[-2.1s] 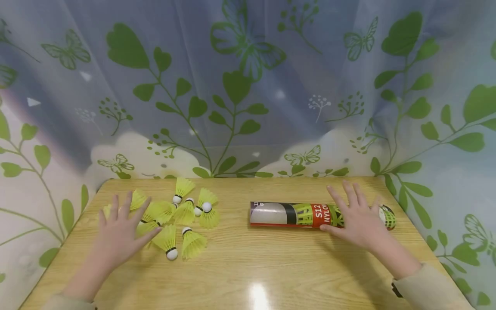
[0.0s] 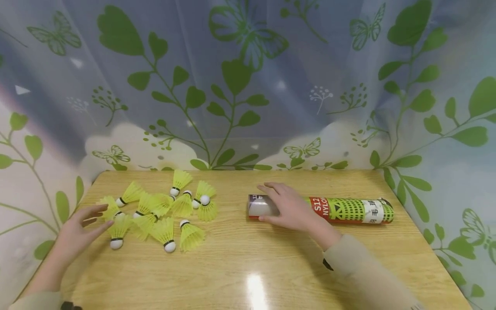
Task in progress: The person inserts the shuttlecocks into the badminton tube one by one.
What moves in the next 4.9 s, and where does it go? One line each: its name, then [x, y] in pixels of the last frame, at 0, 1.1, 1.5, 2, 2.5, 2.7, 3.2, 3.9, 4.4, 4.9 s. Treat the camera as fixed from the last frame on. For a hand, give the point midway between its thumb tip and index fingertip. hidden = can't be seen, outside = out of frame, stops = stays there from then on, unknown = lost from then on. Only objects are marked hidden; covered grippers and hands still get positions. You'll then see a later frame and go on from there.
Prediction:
badminton tube: [321, 209] [320, 209] [321, 207] [319, 204] [319, 200] [319, 199] [318, 195] [312, 186] stops
yellow shuttlecock: [119, 231] [118, 233] [118, 232] [123, 217] [128, 199] [130, 191] [154, 177] [192, 156] [222, 153] [239, 158]
left hand: [120, 211] [118, 220] [115, 219] unknown
right hand: [257, 199] [255, 205] [257, 201] [257, 193] [258, 188] [258, 187] [261, 182] [262, 169] stops

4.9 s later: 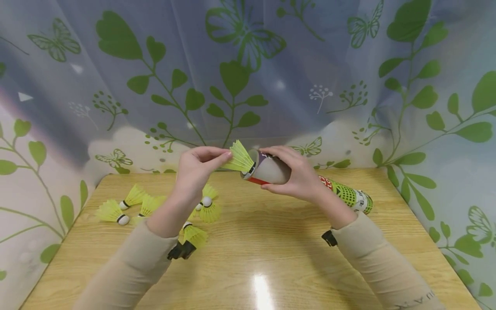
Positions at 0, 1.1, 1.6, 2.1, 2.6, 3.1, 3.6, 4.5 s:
yellow shuttlecock: [239, 159] [250, 163] [250, 163] [250, 163] [250, 164] [249, 166] [248, 170] [247, 171]
left hand: [232, 154] [252, 165] [252, 168] [245, 168] [223, 178] [205, 197] [198, 216] [198, 230]

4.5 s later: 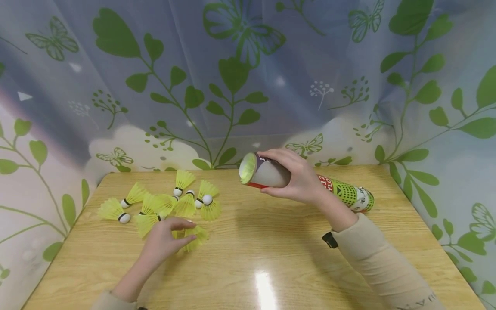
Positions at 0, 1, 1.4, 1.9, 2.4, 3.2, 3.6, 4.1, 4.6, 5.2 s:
yellow shuttlecock: [195, 237] [184, 229] [180, 224] [185, 213] [202, 192] [210, 166] [223, 164] [234, 170] [237, 173] [240, 174]
left hand: [199, 228] [187, 213] [184, 209] [187, 197] [197, 177] [207, 152] [219, 150] [230, 156] [232, 164] [239, 166]

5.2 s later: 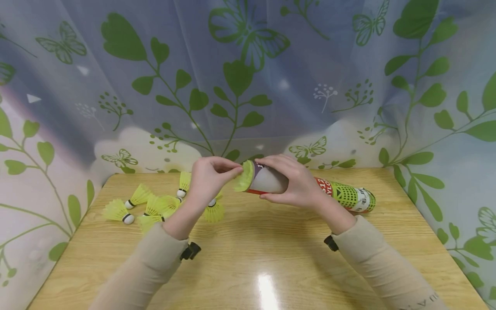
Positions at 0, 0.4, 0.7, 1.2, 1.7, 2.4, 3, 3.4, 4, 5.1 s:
left hand: [243, 167] [247, 168] [245, 167] [239, 168] [239, 169] [209, 178] [182, 196] [173, 209] [171, 219] [171, 221]

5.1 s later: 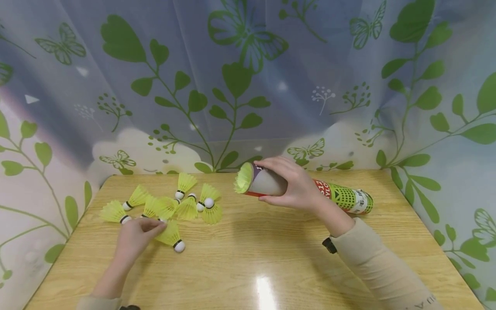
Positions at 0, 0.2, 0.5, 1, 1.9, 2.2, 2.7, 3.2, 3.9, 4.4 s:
yellow shuttlecock: [171, 235] [174, 232] [179, 228] [187, 210] [217, 163] [226, 164] [241, 170] [243, 174] stops
left hand: [169, 222] [171, 220] [177, 215] [183, 198] [210, 157] [219, 157] [233, 165] [237, 175] [245, 176] [247, 178]

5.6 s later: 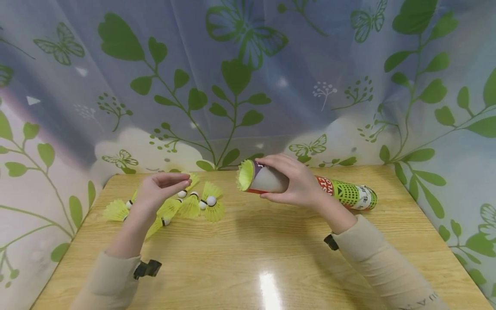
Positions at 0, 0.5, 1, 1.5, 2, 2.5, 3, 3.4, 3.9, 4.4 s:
yellow shuttlecock: [156, 226] [156, 226] [156, 226] [156, 226] [156, 226] [151, 224] [143, 214] [150, 200] [177, 181] [206, 168]
left hand: [193, 179] [166, 193] [150, 211] [146, 220] [150, 221] [147, 220] [137, 210] [143, 196] [168, 177] [195, 165]

